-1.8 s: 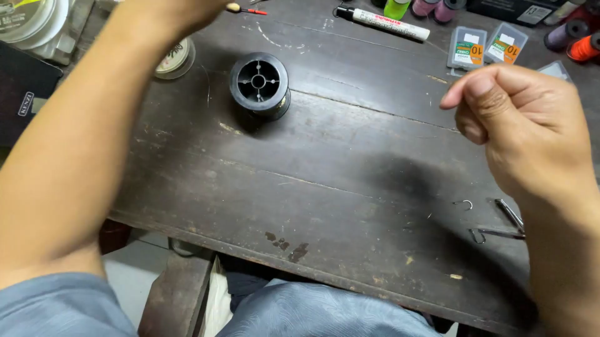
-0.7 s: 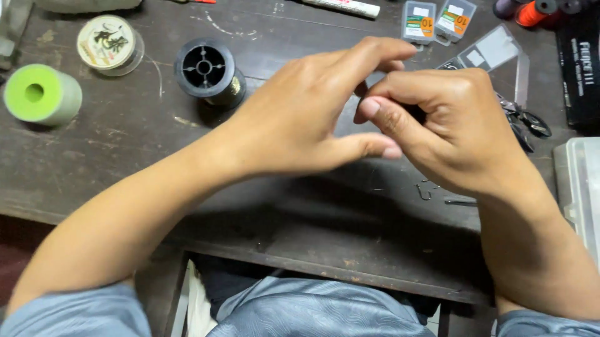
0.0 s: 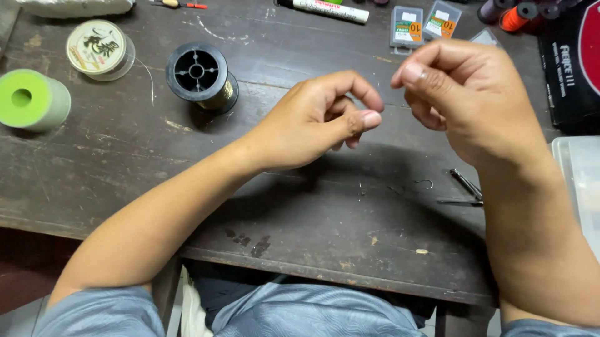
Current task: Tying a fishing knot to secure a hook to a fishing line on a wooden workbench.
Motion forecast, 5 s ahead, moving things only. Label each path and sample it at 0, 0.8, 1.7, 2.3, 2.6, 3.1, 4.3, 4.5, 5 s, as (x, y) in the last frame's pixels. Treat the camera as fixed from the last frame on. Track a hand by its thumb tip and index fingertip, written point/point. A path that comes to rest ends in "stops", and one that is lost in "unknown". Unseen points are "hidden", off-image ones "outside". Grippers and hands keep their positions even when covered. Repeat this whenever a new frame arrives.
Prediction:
thin fishing line: (386, 101) (365, 115) (356, 112) (371, 106) (353, 111) (350, 114) (361, 114) (363, 115) (385, 104)
small dark fishing hook: (396, 191) (385, 188) (383, 183) stops
left hand: (376, 119)/(376, 113) (348, 120)/(343, 133) (343, 114)/(338, 131) (344, 114)/(339, 133) (343, 110)/(340, 126) (346, 113)/(343, 127) (350, 122)/(350, 125) (349, 125)/(351, 127) (341, 120)/(344, 129)
right hand: (404, 69)/(400, 83) (384, 112)/(386, 119) (377, 104)/(377, 84) (397, 87)/(402, 90) (362, 110)/(367, 78) (354, 106)/(356, 113) (372, 103)/(378, 107) (373, 102)/(380, 106) (423, 79)/(429, 77)

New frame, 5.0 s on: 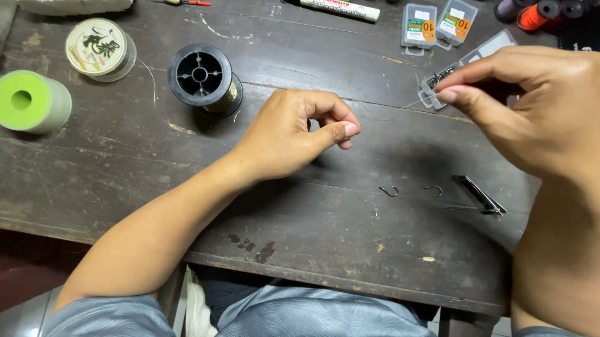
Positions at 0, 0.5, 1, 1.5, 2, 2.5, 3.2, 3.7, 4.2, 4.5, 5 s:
thin fishing line: (397, 110) (400, 111) (407, 101) (408, 94) (404, 94) (353, 115) (352, 134) (367, 122) (372, 112) (377, 111) (362, 129)
small dark fishing hook: (389, 192) (389, 191) (389, 191) (372, 182) stops
left hand: (350, 127)/(353, 136) (351, 123)/(350, 133) (351, 125)/(349, 136) (350, 124)/(348, 135) (351, 125)/(348, 138) (347, 109)/(345, 118) (351, 118)/(351, 124) (357, 124)/(362, 125) (351, 117)/(359, 122) (349, 125)/(365, 127) (360, 128)/(357, 107)
right hand: (438, 84)/(445, 82) (443, 87)/(452, 82) (457, 61)/(468, 69) (472, 46)/(478, 53) (479, 34)/(468, 46) (389, 119)/(388, 120) (352, 138)/(354, 135) (377, 104)/(376, 114) (381, 100)/(387, 105) (396, 96)/(395, 96) (366, 125)/(367, 126)

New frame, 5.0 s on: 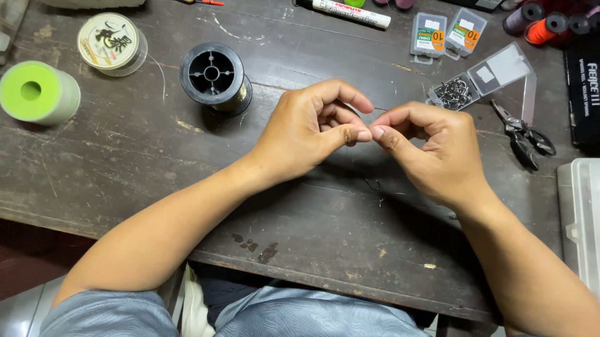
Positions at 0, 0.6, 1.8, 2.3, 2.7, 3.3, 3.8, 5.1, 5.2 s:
thin fishing line: (371, 133) (410, 101) (371, 132) (368, 135) (375, 132) (374, 136) (402, 116) (369, 135) (369, 138)
left hand: (369, 132)/(367, 111) (359, 119)/(354, 123) (363, 131)/(356, 131) (360, 130)/(354, 135) (362, 137)/(356, 134) (363, 135)/(359, 136) (359, 130)/(352, 133) (362, 133)/(361, 133) (363, 130)/(363, 133)
right hand: (375, 129)/(375, 130) (458, 74)/(462, 76) (373, 136)/(397, 123) (370, 136)/(368, 118) (380, 125)/(386, 120) (404, 119)/(405, 102) (455, 73)/(455, 79) (373, 137)/(372, 102) (371, 140)/(363, 101)

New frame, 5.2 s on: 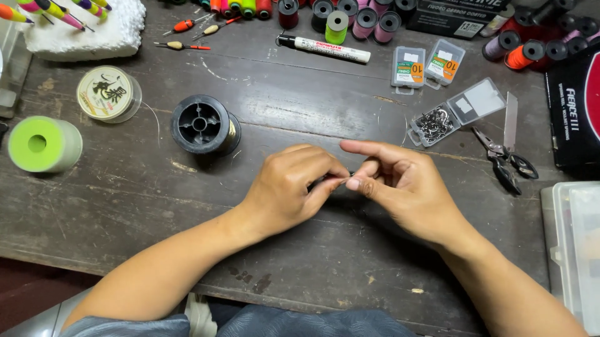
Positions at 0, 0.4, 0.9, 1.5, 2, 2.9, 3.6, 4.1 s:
thin fishing line: (347, 181) (347, 179) (373, 159) (365, 162) (368, 165) (348, 174) (356, 170) (384, 160)
right hand: (349, 182)/(342, 143) (347, 183)/(355, 177) (450, 116)/(452, 122) (385, 140)/(391, 136) (405, 147)/(408, 147) (351, 175)/(366, 166) (365, 161)/(368, 157) (451, 126)/(458, 125)

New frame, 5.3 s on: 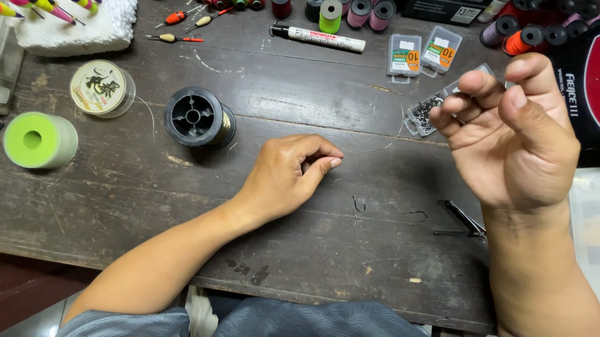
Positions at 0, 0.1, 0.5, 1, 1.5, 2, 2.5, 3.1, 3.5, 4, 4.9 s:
thin fishing line: (380, 149) (379, 149) (381, 149) (385, 148) (405, 153) (389, 146) (343, 163) (364, 139) (370, 138) (375, 144) (367, 151)
small dark fishing hook: (358, 205) (358, 205) (358, 205) (358, 205) (358, 205) (358, 205) (333, 198) (302, 190) hidden hidden hidden
small dark fishing hook: (419, 214) (419, 214) (419, 214) (419, 214) (419, 214) (419, 214) (419, 212) (418, 208) (418, 208) (416, 202) hidden
left hand: (334, 158)/(335, 162) (333, 158)/(332, 160) (328, 165)/(333, 169) (330, 159)/(341, 154) (321, 170)/(342, 177) (338, 164)/(348, 168) (339, 158)/(351, 152) (311, 135)/(312, 133) (299, 121)/(304, 126) (315, 144)/(322, 153) (361, 156)/(365, 154)
right hand: (509, 98)/(514, 75) (503, 99)/(507, 73) (466, 94)/(501, 87) (496, 101)/(495, 85) (467, 98)/(505, 81) (493, 66)/(510, 57) (336, 177)/(328, 156) (417, 141)/(417, 140) (438, 136)/(439, 139) (423, 124)/(427, 128) (370, 147)/(370, 148)

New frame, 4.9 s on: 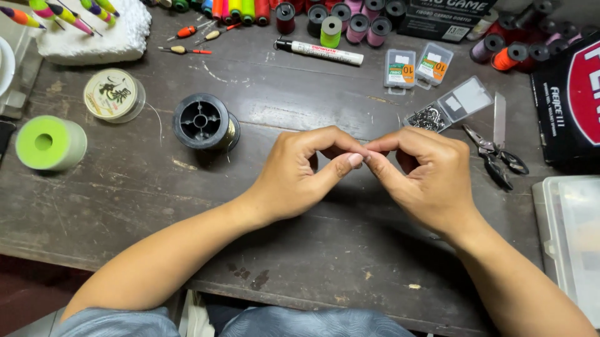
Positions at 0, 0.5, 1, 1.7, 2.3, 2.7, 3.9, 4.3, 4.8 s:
thin fishing line: (366, 154) (378, 137) (374, 142) (366, 138) (365, 142) (365, 143) stops
left hand: (359, 157)/(364, 157) (367, 134)/(374, 133) (370, 152)/(368, 141) (357, 144)/(353, 146) stops
right hand: (368, 151)/(368, 152) (383, 141)/(374, 133) (380, 142)/(380, 146) (371, 136)/(371, 126) (367, 138)/(370, 134) (367, 141)/(368, 139) (371, 152)/(369, 120) (372, 140)/(370, 135) (372, 151)/(369, 153)

